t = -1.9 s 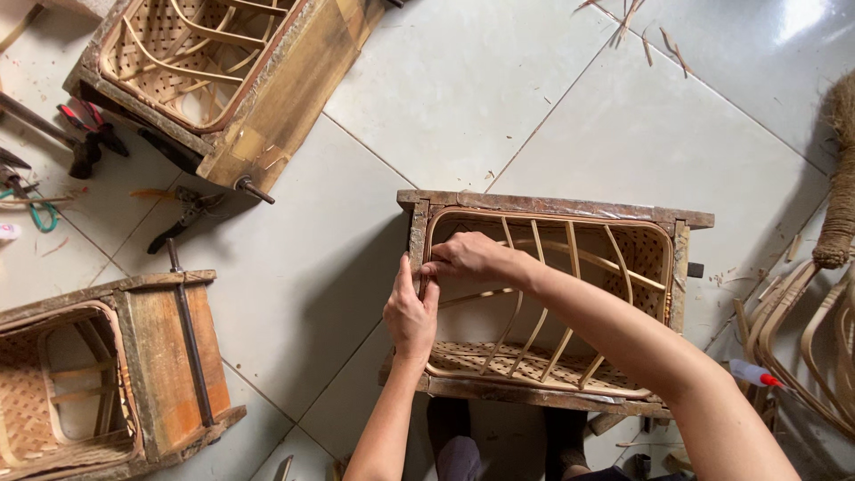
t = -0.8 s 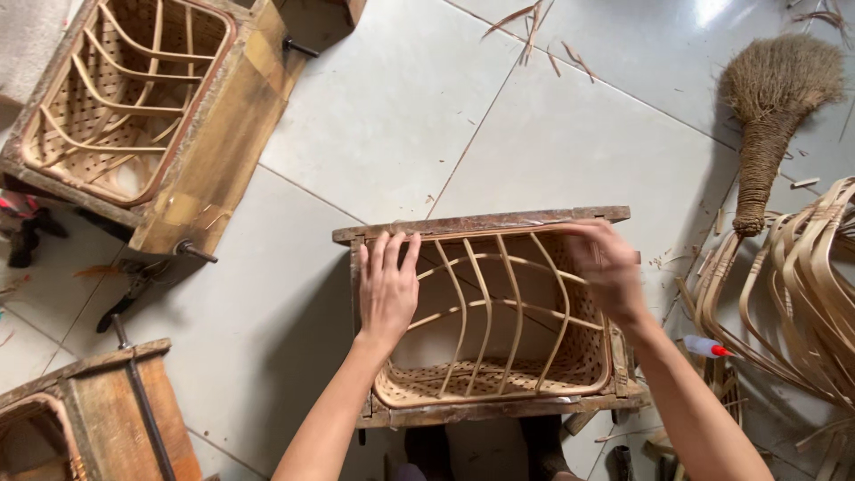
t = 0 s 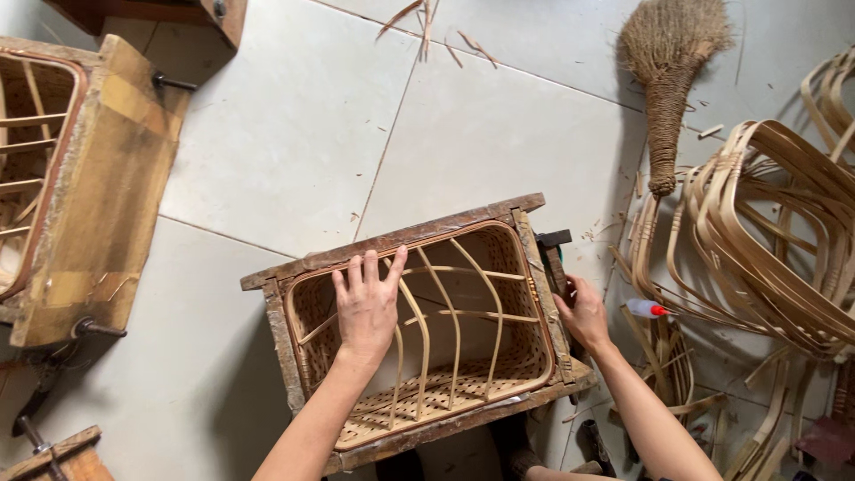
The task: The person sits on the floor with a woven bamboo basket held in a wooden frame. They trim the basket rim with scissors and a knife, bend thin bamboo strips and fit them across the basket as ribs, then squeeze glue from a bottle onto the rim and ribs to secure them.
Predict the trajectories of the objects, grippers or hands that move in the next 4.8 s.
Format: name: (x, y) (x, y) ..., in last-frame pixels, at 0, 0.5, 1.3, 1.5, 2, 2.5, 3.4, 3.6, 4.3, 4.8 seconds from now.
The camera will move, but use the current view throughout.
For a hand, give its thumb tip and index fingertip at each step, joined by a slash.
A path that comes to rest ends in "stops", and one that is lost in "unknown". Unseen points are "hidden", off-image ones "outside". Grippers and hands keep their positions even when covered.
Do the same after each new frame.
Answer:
wooden frame holding a woven bamboo basket: (419, 334) (419, 334) (419, 334) (419, 334) (420, 320) (421, 318) (432, 336) (444, 350) (451, 353) (449, 374)
hammer with wooden handle: (557, 274) (609, 256) (586, 302) (610, 315) (585, 341) (578, 342) (577, 387) (577, 387) hidden hidden
left hand: (374, 287)/(400, 249) (369, 292)/(397, 252) (335, 322)/(333, 285) (309, 389)/(265, 359) (329, 429)/(301, 378) (318, 426)/(299, 374) (287, 404)/(286, 380) (286, 446)/(280, 430) (286, 457)/(282, 439) (227, 442)/(218, 429)
right hand: (555, 294)/(567, 276) (576, 274)/(575, 264) (585, 337)/(589, 311) (606, 347)/(623, 327) (588, 369)/(607, 348) (588, 335)/(598, 321) (556, 320)/(552, 296) (575, 345)/(574, 339) (596, 353)/(593, 351) (593, 322)/(589, 310)

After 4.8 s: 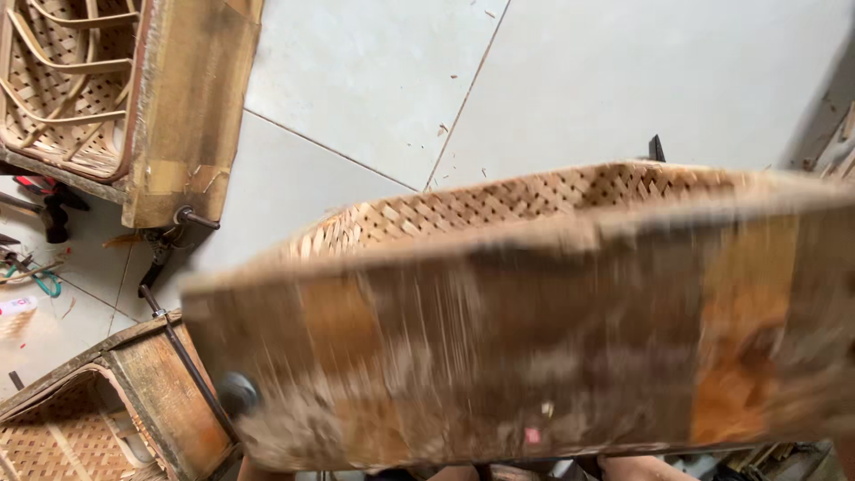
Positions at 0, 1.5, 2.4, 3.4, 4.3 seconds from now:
wooden frame holding a woven bamboo basket: (534, 327) (480, 243) stops
hammer with wooden handle: hidden (685, 296) (767, 279) (438, 300) (393, 331)
short bamboo piece: hidden hidden (278, 479) (369, 212) (379, 269)
left hand: (306, 338)/(299, 325) (442, 400)/(432, 396) (284, 466)/(271, 473) (377, 211)/(373, 195) (390, 269)/(376, 262)
right hand: (721, 292)/(719, 277) (709, 256)/(736, 251) (763, 242)/(770, 245) (490, 274)/(485, 246) (450, 307)/(447, 278)

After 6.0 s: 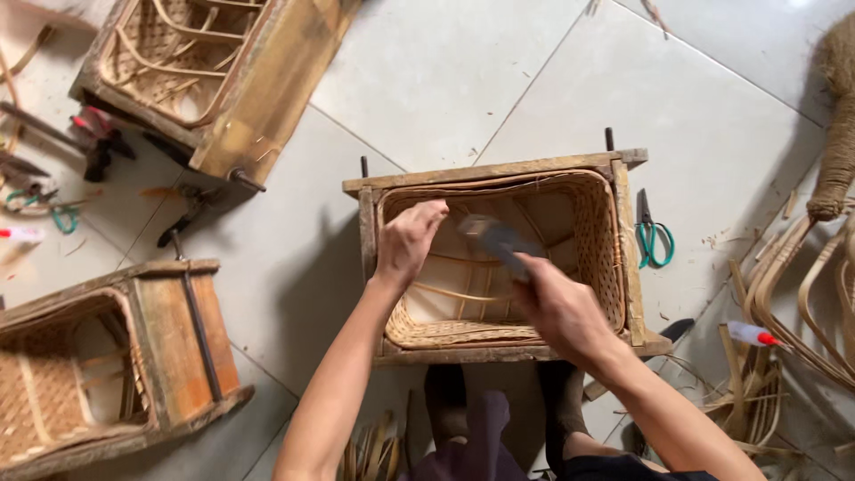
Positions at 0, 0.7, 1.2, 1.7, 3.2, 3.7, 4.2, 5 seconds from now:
wooden frame holding a woven bamboo basket: (501, 257) (501, 257) (496, 264) (487, 275) (499, 265) (512, 273) (524, 267) (525, 263)
hammer with wooden handle: (513, 257) (609, 323) (682, 374) stops
white glue bottle with red nozzle: (749, 334) (749, 334) (749, 334) (749, 334) (733, 364) (666, 296) (640, 258) (644, 282)
left hand: (442, 212)/(441, 198) (359, 409)/(337, 411) (368, 264)/(369, 246) (353, 281)/(353, 264) (360, 271)/(337, 246) (369, 283)/(335, 259) (379, 282)/(344, 259) (381, 280)/(343, 259)

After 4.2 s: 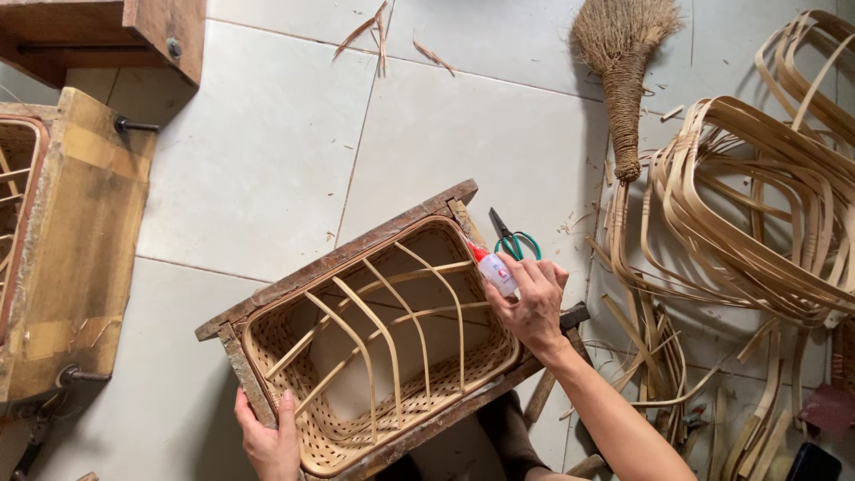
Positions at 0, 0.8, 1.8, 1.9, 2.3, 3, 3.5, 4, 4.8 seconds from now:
white glue bottle with red nozzle: (494, 271) (507, 289) (526, 316) (525, 316) (529, 322) (546, 347) (552, 358) (539, 373) (551, 355)
right hand: (486, 283)/(500, 253) (499, 297)/(515, 273) (517, 324)/(532, 299) (516, 324)/(530, 299) (521, 329)/(534, 304) (536, 355)/(549, 329) (542, 367)/(555, 342) (555, 389)/(535, 354) (574, 361)/(542, 338)

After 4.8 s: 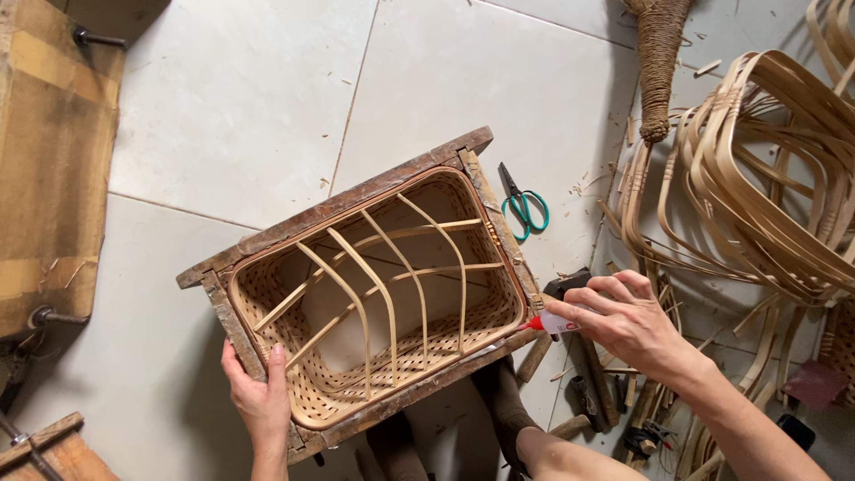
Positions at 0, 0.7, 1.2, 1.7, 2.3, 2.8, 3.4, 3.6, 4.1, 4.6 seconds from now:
wooden frame holding a woven bamboo basket: (377, 297) (383, 292) (390, 280) (393, 275) (394, 274) (396, 273) (400, 271) stops
white glue bottle with red nozzle: (556, 322) (489, 350) (471, 353) (460, 353) (468, 353) (448, 363) (459, 361) (427, 373) (413, 378) (410, 406)
left hand: (277, 347)/(231, 337) (280, 344)/(234, 333) (292, 387)/(259, 371) (297, 379)/(261, 367) (298, 377)/(261, 366) (299, 375)/(263, 364) (291, 381)/(277, 364) (291, 380)/(278, 364) (291, 380)/(282, 365) (270, 383)/(278, 363)
right hand: (574, 328)/(544, 303) (517, 346)/(482, 329) (496, 356)/(464, 331) (482, 357)/(450, 332) (488, 357)/(457, 332) (470, 373)/(439, 342) (476, 372)/(445, 340) (449, 383)/(419, 351) (435, 388)/(402, 358) (413, 427)/(400, 404)

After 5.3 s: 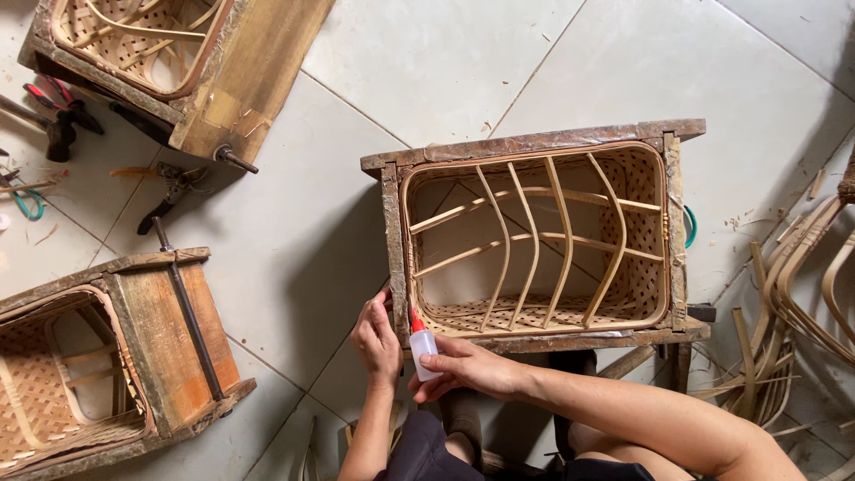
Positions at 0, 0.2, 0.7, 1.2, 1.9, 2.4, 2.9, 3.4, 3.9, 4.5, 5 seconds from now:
white glue bottle with red nozzle: (423, 350) (424, 348) (425, 353) (433, 360) (419, 318) (412, 271) (412, 267) (433, 276) (488, 169) (518, 162) (528, 162)
right hand: (425, 355)/(411, 353) (425, 351)/(410, 348) (427, 357)/(411, 354) (434, 361)/(420, 357) (421, 321)/(405, 319) (413, 273)/(400, 276) (414, 267)/(402, 272) (440, 284)/(429, 274) (502, 188)/(488, 147) (532, 178)/(517, 141) (538, 177)/(525, 142)

